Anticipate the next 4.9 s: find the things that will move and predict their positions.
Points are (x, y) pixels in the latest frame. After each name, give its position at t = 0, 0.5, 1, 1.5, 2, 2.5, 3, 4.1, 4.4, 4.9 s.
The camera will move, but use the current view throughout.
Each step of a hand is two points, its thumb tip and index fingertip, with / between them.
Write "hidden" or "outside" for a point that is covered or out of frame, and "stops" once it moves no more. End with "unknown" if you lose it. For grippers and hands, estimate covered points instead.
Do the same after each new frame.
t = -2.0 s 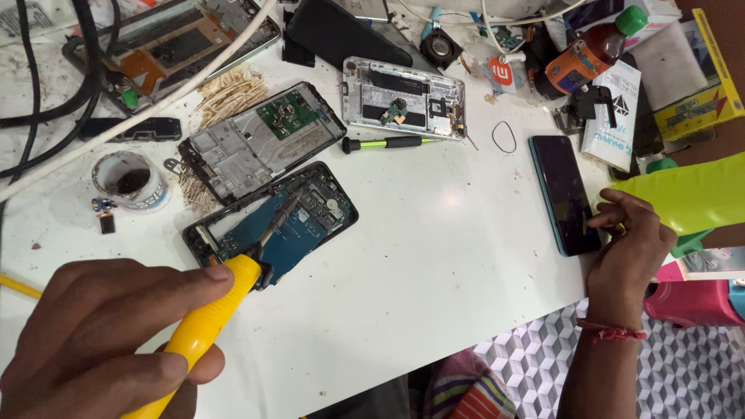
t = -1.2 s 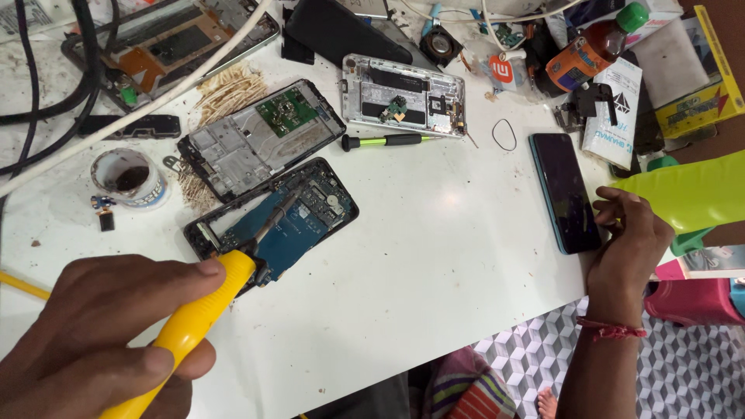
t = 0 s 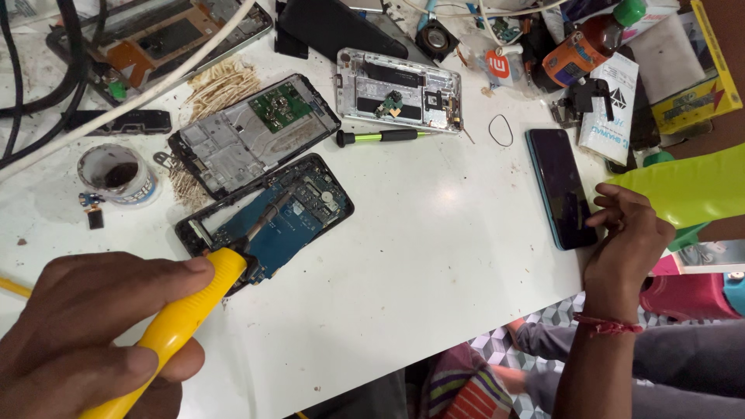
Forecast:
left hand: (199, 356)/(153, 335) (201, 353)/(165, 332) (193, 357)/(171, 332) (200, 355)/(144, 338) (202, 366)/(168, 328) (210, 360)/(167, 333) (204, 359)/(166, 334) (206, 355)/(166, 333) (211, 358)/(169, 326) (212, 350)/(168, 325)
right hand: (631, 204)/(606, 193) (614, 210)/(598, 183) (625, 209)/(609, 179) (624, 209)/(603, 187) (621, 205)/(597, 189) (622, 203)/(602, 185) (628, 203)/(602, 188) (620, 202)/(597, 183) (624, 188)/(599, 176) (636, 186)/(629, 167)

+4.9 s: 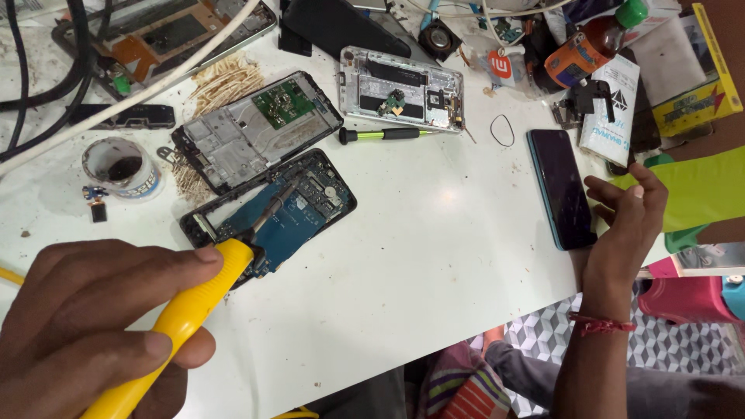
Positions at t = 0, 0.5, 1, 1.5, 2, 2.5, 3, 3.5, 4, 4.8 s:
yellow soldering iron: (204, 296) (203, 294) (201, 305) (171, 310) (155, 297) (174, 304) (175, 301) (174, 289) (163, 289) (150, 292)
left hand: (213, 345)/(170, 318) (211, 342)/(170, 326) (196, 352)/(153, 336) (198, 338)/(104, 339) (179, 320)/(65, 346) (175, 346)/(91, 328) (174, 337)/(111, 324) (157, 321)/(95, 303) (151, 289)/(108, 259) (145, 291)/(108, 256)
right hand: (638, 187)/(631, 168) (655, 189)/(632, 171) (657, 187)/(630, 174) (661, 187)/(635, 175) (658, 194)/(629, 177) (654, 196)/(629, 179) (655, 191)/(624, 175) (652, 191)/(613, 181) (580, 221)/(598, 173) (595, 228)/(608, 179)

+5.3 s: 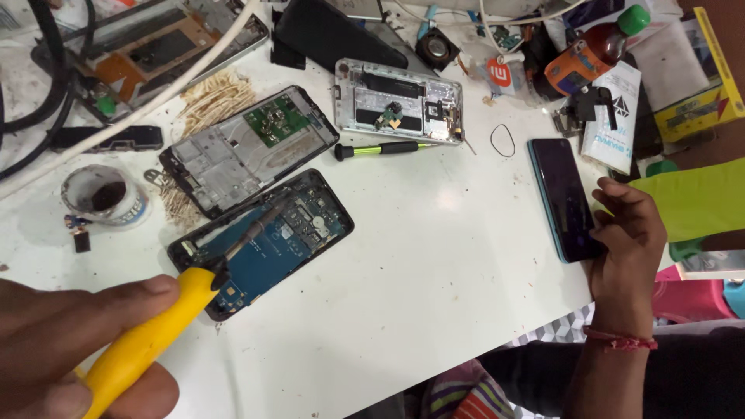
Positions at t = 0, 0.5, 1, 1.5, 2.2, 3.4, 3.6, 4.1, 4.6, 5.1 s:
yellow soldering iron: (163, 317) (164, 319) (161, 319) (149, 321) (162, 331) (161, 318) (154, 316) (154, 316) (159, 315) (160, 317)
left hand: (139, 325)/(92, 293) (142, 329)/(103, 293) (144, 327)/(112, 285) (143, 322)/(122, 276) (151, 314)/(138, 267) (147, 319)/(140, 267) (144, 319)/(138, 265) (142, 320)/(140, 264) stops
right hand: (600, 232)/(608, 189) (597, 230)/(606, 189) (595, 229)/(605, 192) (593, 229)/(605, 193) (595, 208)/(606, 196) (607, 212)/(616, 192) (608, 238)/(622, 199) (606, 234)/(623, 195) (606, 226)/(615, 195) (602, 205)/(599, 185)

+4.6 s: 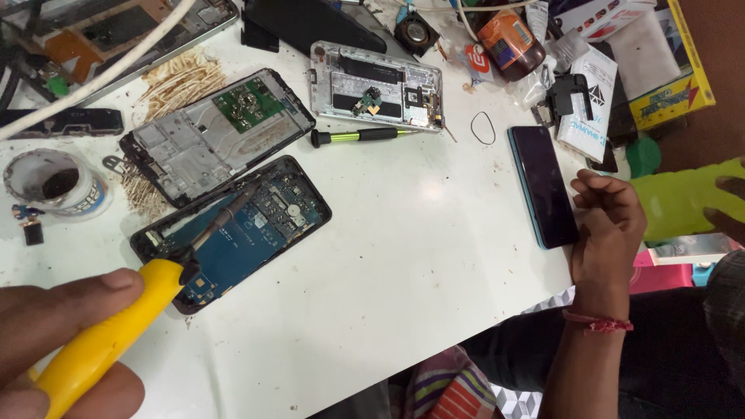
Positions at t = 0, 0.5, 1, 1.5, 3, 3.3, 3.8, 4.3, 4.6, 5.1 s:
yellow soldering iron: (130, 310) (132, 312) (139, 308) (141, 309) (164, 308) (163, 305) (166, 305) (165, 305) (158, 308) (114, 371)
left hand: (113, 315)/(111, 257) (113, 315)/(114, 255) (111, 321)/(119, 257) (77, 359)/(123, 281) (86, 361)/(138, 292) (88, 359)/(141, 285) (86, 358)/(139, 289) (87, 351)/(134, 296) (95, 356)/(140, 289) (158, 412)/(62, 398)
right hand: (584, 214)/(593, 184) (580, 194)/(577, 174) (614, 172)/(569, 152) (605, 178)/(559, 137) (516, 186)/(567, 124) (517, 188)/(553, 123) (515, 188)/(547, 130) (515, 188)/(547, 132) (510, 186)/(568, 117) (212, 393)/(212, 343)

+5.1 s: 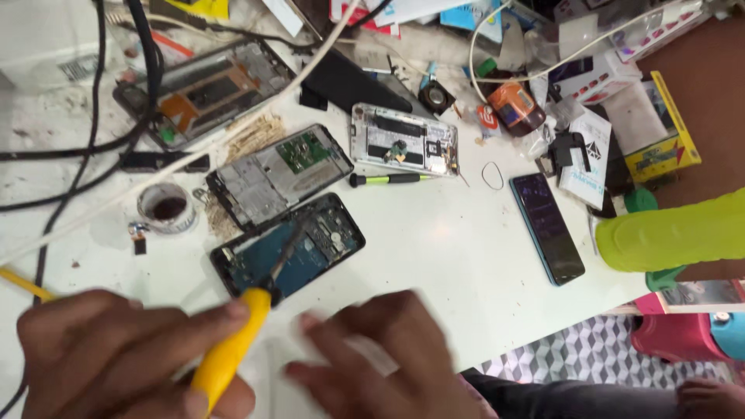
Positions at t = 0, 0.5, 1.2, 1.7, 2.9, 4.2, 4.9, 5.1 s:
yellow soldering iron: (233, 341) (389, 316) (465, 200) (459, 209) (457, 213) (484, 207) (474, 210) (466, 210)
black phone frame with blue circuit board: (287, 250) (287, 250) (286, 269) (290, 296) (289, 298) (282, 303) stops
blue-backed phone display panel: (281, 257) (281, 257) (277, 278) (277, 303) (281, 305) (295, 275) (265, 270) (268, 269)
left hand: (254, 380)/(212, 350) (270, 387)/(202, 373) (272, 324)/(247, 248) (272, 352)/(273, 269) (274, 353)/(272, 273) (259, 309)/(251, 274) (230, 256)/(224, 247) (229, 258)/(226, 246)
right hand: (292, 368)/(308, 319) (346, 304)/(383, 279) (481, 183)/(458, 196) (472, 187)/(452, 206) (470, 189)/(459, 208) (499, 184)/(478, 199) (488, 190)/(465, 205) (482, 193)/(458, 208)

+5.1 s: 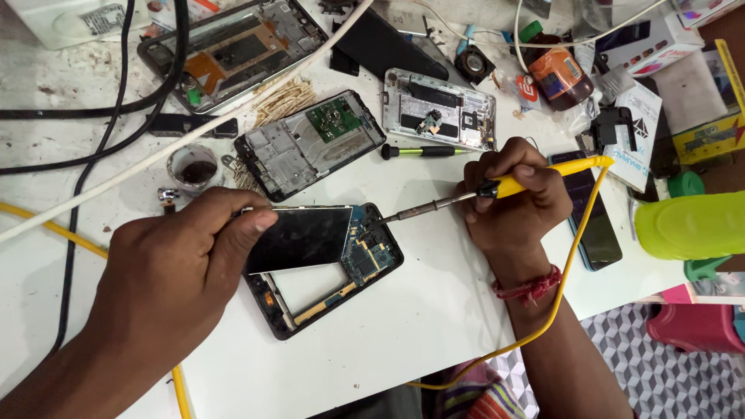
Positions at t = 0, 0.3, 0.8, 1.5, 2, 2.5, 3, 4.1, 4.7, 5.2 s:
yellow soldering iron: (509, 186) (504, 186) (502, 187) (501, 193) (500, 193) (498, 195) (496, 195) (503, 187) stops
right hand: (528, 168)/(500, 183) (524, 166)/(498, 182) (518, 170)/(498, 177) (511, 174)/(508, 186) (508, 173)/(509, 194) (505, 177)/(505, 189) (502, 177)/(506, 191) (510, 164)/(508, 177) (509, 158)/(507, 181) (512, 154)/(510, 176)

